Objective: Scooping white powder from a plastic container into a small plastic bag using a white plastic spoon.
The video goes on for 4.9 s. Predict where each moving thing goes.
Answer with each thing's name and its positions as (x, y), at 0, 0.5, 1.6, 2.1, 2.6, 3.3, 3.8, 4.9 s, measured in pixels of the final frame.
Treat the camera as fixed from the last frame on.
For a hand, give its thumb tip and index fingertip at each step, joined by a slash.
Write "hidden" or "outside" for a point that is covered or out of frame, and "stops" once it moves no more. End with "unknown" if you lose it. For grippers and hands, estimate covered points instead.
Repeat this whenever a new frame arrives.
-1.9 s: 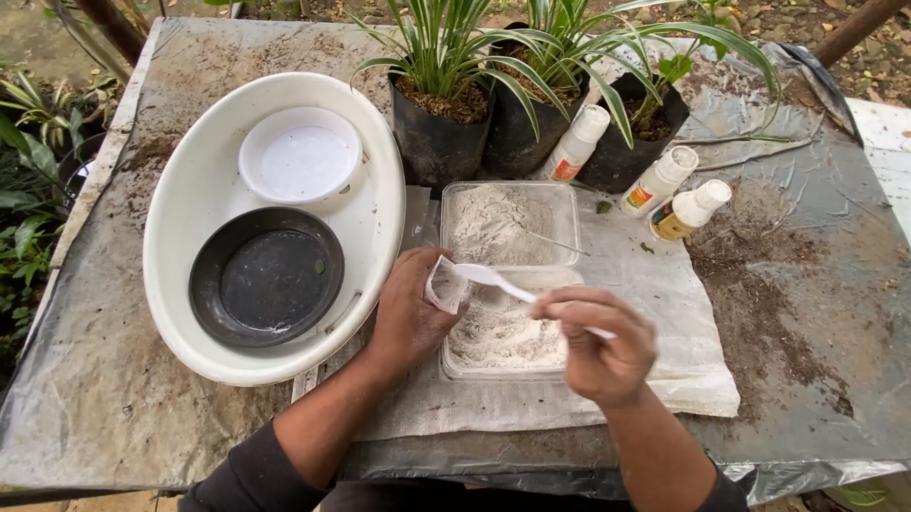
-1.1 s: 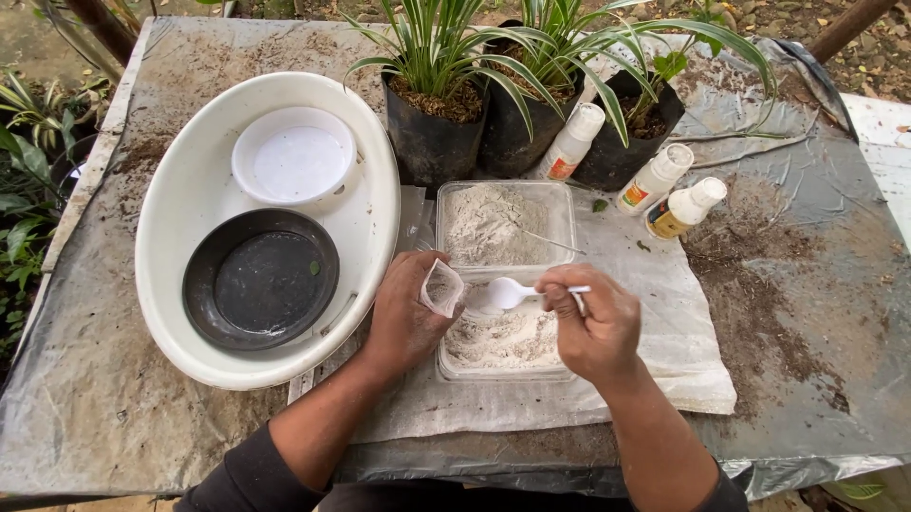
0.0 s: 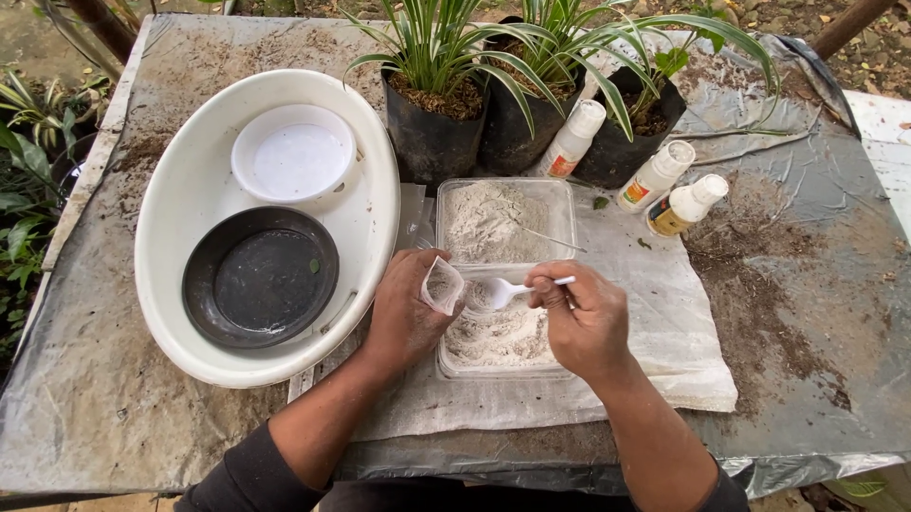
white plastic spoon: (518, 289) (542, 276) (515, 288) (520, 289) (522, 287) (484, 292) (545, 283) (539, 284)
right hand: (536, 274)/(526, 283) (600, 267)/(582, 266) (533, 285)/(521, 283) (543, 272)/(532, 274) (546, 269)/(534, 270) (510, 311)/(496, 312) (596, 287)/(576, 281) (567, 261)/(555, 265)

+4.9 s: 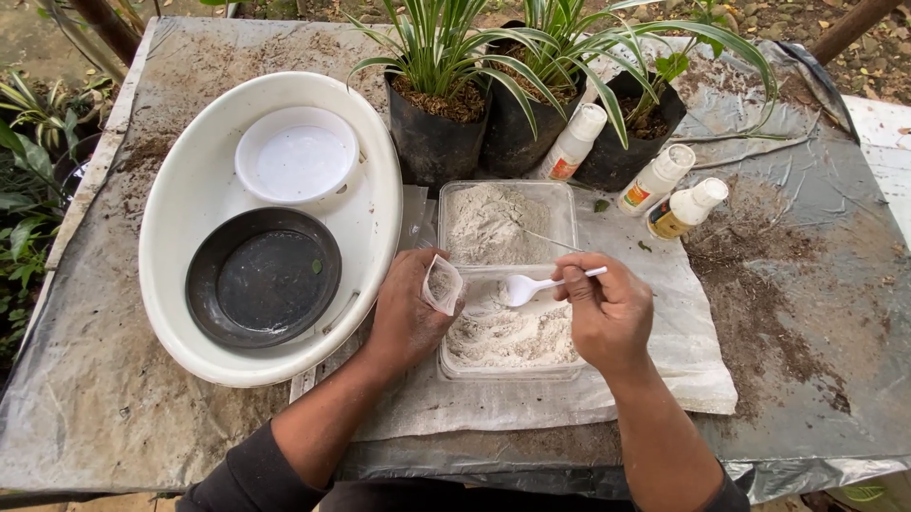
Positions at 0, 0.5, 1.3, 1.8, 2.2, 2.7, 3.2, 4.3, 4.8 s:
white plastic spoon: (542, 284) (549, 282) (483, 294) (528, 285) (525, 290) (548, 281) (515, 275) (523, 278) (536, 270)
right hand: (570, 263)/(557, 266) (579, 262)/(566, 264) (512, 325)/(499, 327) (555, 276)/(542, 280) (545, 279)/(534, 283) (583, 262)/(568, 271) (558, 272)/(543, 275) (544, 266)/(530, 272) (569, 244)/(555, 250)

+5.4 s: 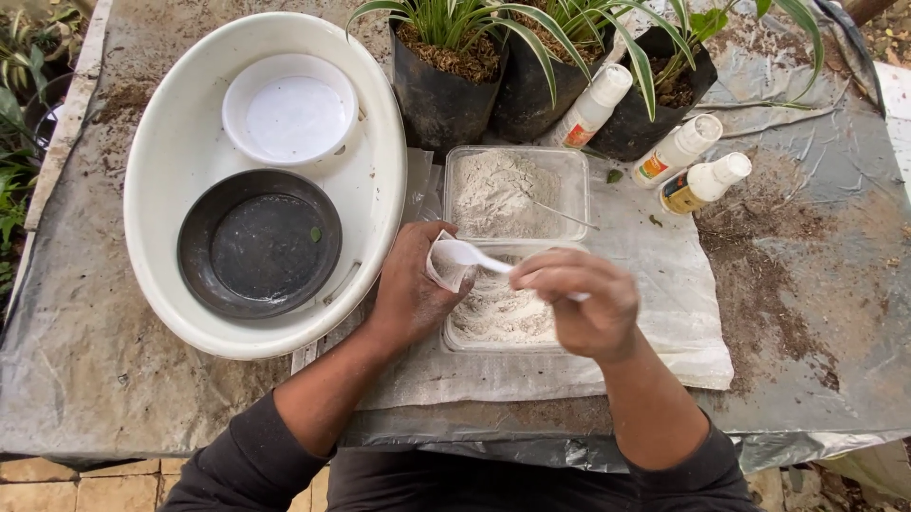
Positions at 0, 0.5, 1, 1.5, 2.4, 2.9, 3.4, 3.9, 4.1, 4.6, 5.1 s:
white plastic spoon: (492, 265) (528, 256) (524, 251) (515, 250) (518, 254) (528, 248) (507, 251) (528, 256) (539, 253) (537, 250) (515, 250)
right hand: (530, 279)/(518, 290) (552, 243)/(541, 249) (553, 234)/(536, 244) (572, 255)/(549, 259) (540, 244)/(529, 251) (554, 226)/(538, 232) (551, 257)/(532, 265) (555, 242)/(537, 246) (566, 236)/(545, 242) (563, 229)/(547, 236) (569, 246)/(548, 253)

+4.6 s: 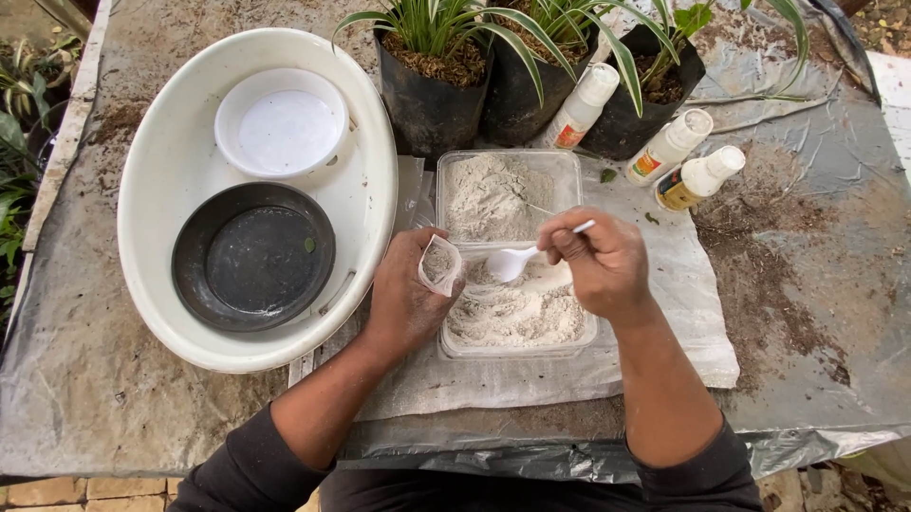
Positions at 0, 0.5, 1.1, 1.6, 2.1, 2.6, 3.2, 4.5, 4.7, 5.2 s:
white plastic spoon: (530, 252) (506, 251) (477, 267) (470, 270) (478, 267) (472, 269) (468, 279) (552, 253) (527, 260) (514, 259)
right hand: (555, 229)/(539, 237) (560, 245)/(539, 254) (515, 290)/(499, 299) (501, 294)/(483, 306) (522, 290)/(503, 300) (508, 298)/(491, 302) (508, 298)/(489, 310) (625, 247)/(596, 246) (546, 246)/(533, 252) (538, 238)/(521, 251)

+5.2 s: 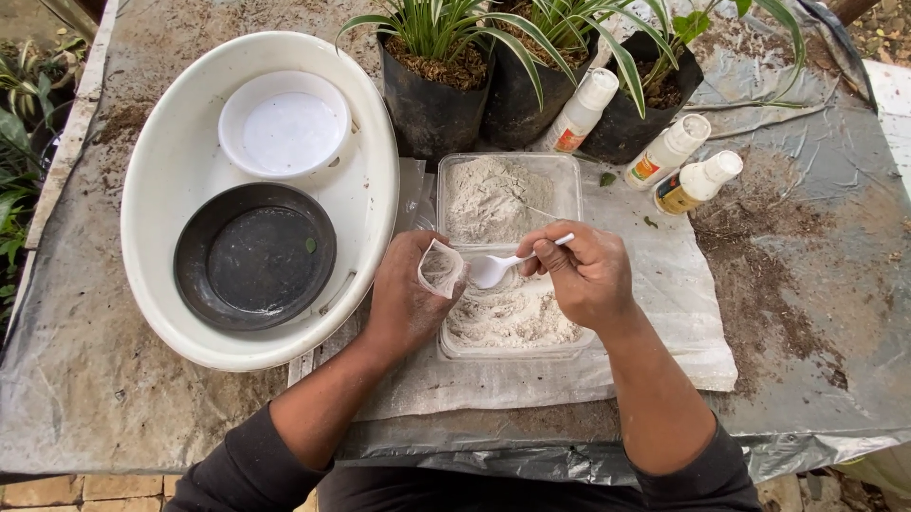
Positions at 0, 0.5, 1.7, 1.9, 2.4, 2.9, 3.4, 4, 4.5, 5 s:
white plastic spoon: (514, 260) (533, 251) (555, 248) (504, 265) (519, 251) (515, 251) (520, 252) (544, 262) (536, 268) (551, 256)
right hand: (538, 239)/(520, 252) (572, 223)/(552, 230) (603, 236)/(579, 238) (521, 255)/(510, 264) (549, 228)/(531, 240) (578, 242)/(552, 245) (580, 259)/(556, 267) (573, 255)/(555, 258) (558, 250)/(545, 261) (597, 226)/(576, 234)

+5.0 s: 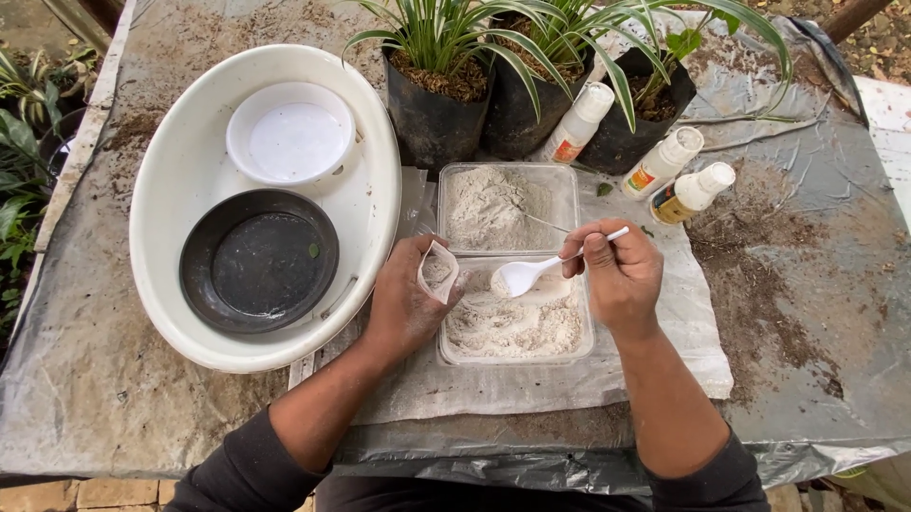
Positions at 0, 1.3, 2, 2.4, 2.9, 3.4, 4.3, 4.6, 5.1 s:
white plastic spoon: (549, 262) (510, 264) (472, 281) (479, 277) (468, 283) (469, 281) (411, 287) (413, 280) (415, 271)
small clear plastic bag: (438, 272) (440, 279) (443, 277) (442, 276) (440, 276) (439, 276) (433, 286) (430, 288) (429, 263)
right hand: (593, 232)/(573, 241) (566, 270)/(544, 268) (511, 306)/(493, 317) (518, 306)/(500, 314) (520, 308)/(500, 320) (519, 310)/(503, 311) (410, 275)/(426, 288) (415, 280)/(415, 296) (439, 288)/(427, 291)

